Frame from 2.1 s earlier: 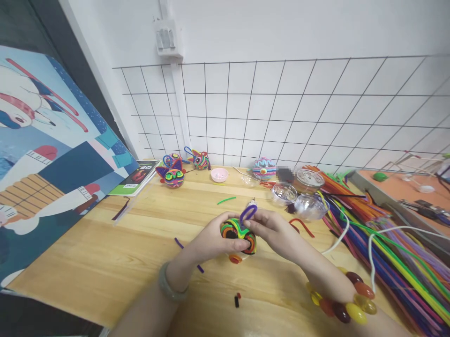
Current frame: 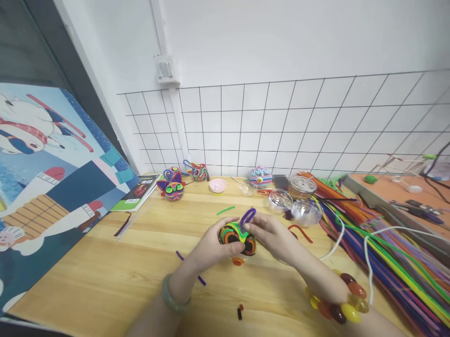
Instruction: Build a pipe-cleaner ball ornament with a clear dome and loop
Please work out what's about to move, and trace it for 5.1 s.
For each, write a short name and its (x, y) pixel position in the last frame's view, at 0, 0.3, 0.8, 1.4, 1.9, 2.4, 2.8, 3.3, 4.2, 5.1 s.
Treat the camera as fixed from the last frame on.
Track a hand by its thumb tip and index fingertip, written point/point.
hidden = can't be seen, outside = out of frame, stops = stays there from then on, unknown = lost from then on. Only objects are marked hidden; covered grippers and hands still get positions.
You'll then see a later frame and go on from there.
multicolored ball ornament with purple loop: (238, 240) (242, 231) (246, 209) (243, 212) (235, 222) (234, 223) (242, 211) (243, 210) (241, 213) (240, 213)
left hand: (243, 247)/(241, 220) (251, 238)/(244, 212) (256, 216)/(248, 192) (250, 202)/(249, 187) (244, 195)/(246, 206) (242, 194)/(247, 193) (248, 216)/(248, 186) (251, 222)/(250, 185) (245, 212)/(249, 188) (243, 210)/(245, 189)
right hand: (241, 224)/(237, 227) (246, 216)/(243, 219) (250, 196)/(246, 198) (246, 196)/(242, 198) (236, 209)/(236, 212) (235, 208)/(235, 214) (247, 195)/(247, 204) (248, 195)/(250, 204) (246, 194)/(250, 205) (249, 192)/(243, 201)

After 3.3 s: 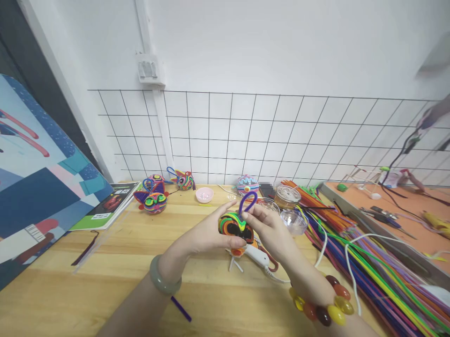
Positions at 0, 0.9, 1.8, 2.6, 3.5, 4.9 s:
multicolored ball ornament with purple loop: (236, 229) (234, 232) (233, 233) (236, 235) (216, 208) (215, 214)
left hand: (246, 245)/(242, 199) (239, 233)/(241, 202) (237, 230)/(236, 203) (242, 237)/(241, 203) (219, 206)/(215, 190) (209, 208)/(217, 191)
right hand: (242, 212)/(243, 222) (240, 212)/(243, 223) (242, 208)/(236, 219) (237, 215)/(237, 219) (260, 200)/(257, 193) (251, 212)/(247, 209)

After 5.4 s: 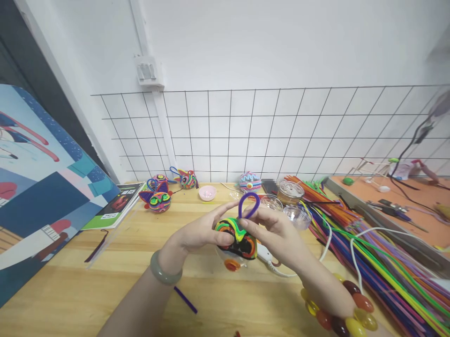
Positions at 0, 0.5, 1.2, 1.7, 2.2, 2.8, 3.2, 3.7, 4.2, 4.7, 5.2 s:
multicolored ball ornament with purple loop: (236, 241) (237, 237) (204, 195) (187, 186) (184, 186) (183, 187) (180, 190) (202, 207) (224, 215) (231, 215) (231, 216)
white hot glue gun: (264, 254) (264, 254) (264, 254) (244, 241) (237, 237) (235, 245) stops
short green pipe cleaner: hidden hidden (213, 220) (213, 220) (213, 220) (206, 224) (205, 229) (203, 239) (225, 220) (230, 216) (231, 218)
left hand: (233, 241)/(246, 202) (239, 246)/(246, 197) (198, 191)/(201, 181) (175, 175)/(183, 173) (171, 175)/(181, 172) (176, 177)/(180, 174) (177, 180)/(178, 176) (203, 208)/(205, 191) (229, 225)/(228, 189) (243, 232)/(234, 192) (244, 232)/(237, 193)
right hand: (240, 220)/(238, 226) (242, 219)/(240, 226) (246, 219)/(241, 208) (266, 261)/(261, 255) (255, 238)/(255, 240) (216, 229)/(214, 224) (205, 230)/(203, 221) (227, 235)/(216, 234) (244, 223)/(236, 220) stops

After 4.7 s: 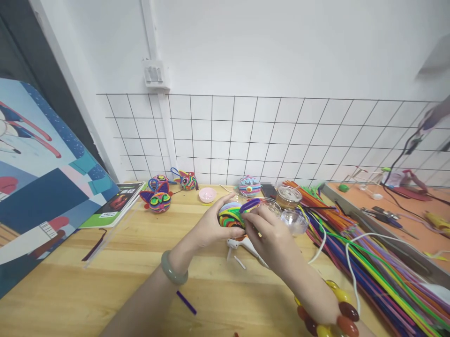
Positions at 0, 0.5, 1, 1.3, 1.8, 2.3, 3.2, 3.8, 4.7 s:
multicolored ball ornament with purple loop: (233, 216) (233, 218) (235, 224) (234, 229) (235, 230) (238, 237) (244, 247) stops
short green pipe cleaner: (237, 215) (238, 217) (239, 216) (240, 222) (243, 221) (246, 227) (270, 240) (266, 239) (267, 230)
left hand: (244, 233)/(235, 194) (245, 233)/(239, 195) (238, 213)/(243, 199) (238, 214)/(244, 204) (239, 213)/(243, 205) (242, 220)/(250, 214) (249, 229)/(256, 229) (251, 233)/(254, 231) (254, 231)/(258, 229)
right hand: (246, 221)/(240, 220) (247, 224)/(238, 222) (247, 225)/(236, 222) (247, 227)/(235, 224) (249, 226)/(242, 226) (254, 233)/(244, 235) (259, 240)/(259, 245) (254, 239)/(252, 248) (259, 238)/(258, 230)

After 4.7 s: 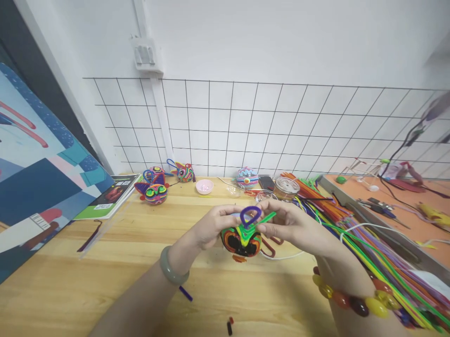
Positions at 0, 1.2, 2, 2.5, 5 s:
multicolored ball ornament with purple loop: (242, 240) (244, 241) (242, 230) (241, 230) (197, 190)
short green pipe cleaner: (264, 220) (261, 217) (258, 205) (256, 205) (224, 280)
short purple pipe cleaner: (185, 292) (185, 292) (185, 292) (185, 292) (167, 276)
left hand: (250, 222)/(255, 220) (251, 221)/(258, 215) (246, 214)/(249, 202) (244, 215)/(248, 202) (192, 179)/(193, 171)
right hand: (255, 229)/(254, 221) (257, 226)/(248, 208) (252, 218)/(250, 200) (252, 218)/(249, 201) (185, 289)/(180, 280)

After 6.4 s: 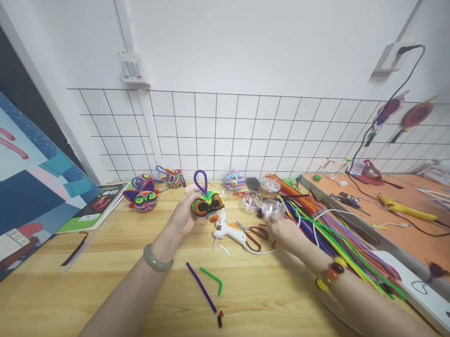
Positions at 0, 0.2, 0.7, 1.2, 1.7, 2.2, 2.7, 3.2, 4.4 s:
multicolored ball ornament with purple loop: (207, 204) (212, 207) (225, 220) (228, 213) (222, 206) (223, 212) (219, 214) (220, 217) (226, 235)
bent red pipe cleaner: hidden (270, 238) (248, 225) (244, 236) (243, 214) (242, 218) (240, 214) (231, 207) (246, 228)
left hand: (204, 193)/(206, 191) (209, 195)/(211, 191) (223, 202)/(226, 200) (235, 211)/(231, 195) (235, 214)/(221, 188) (223, 202)/(222, 192) (218, 199)/(218, 192) (223, 202)/(225, 198) (234, 215)/(238, 211)

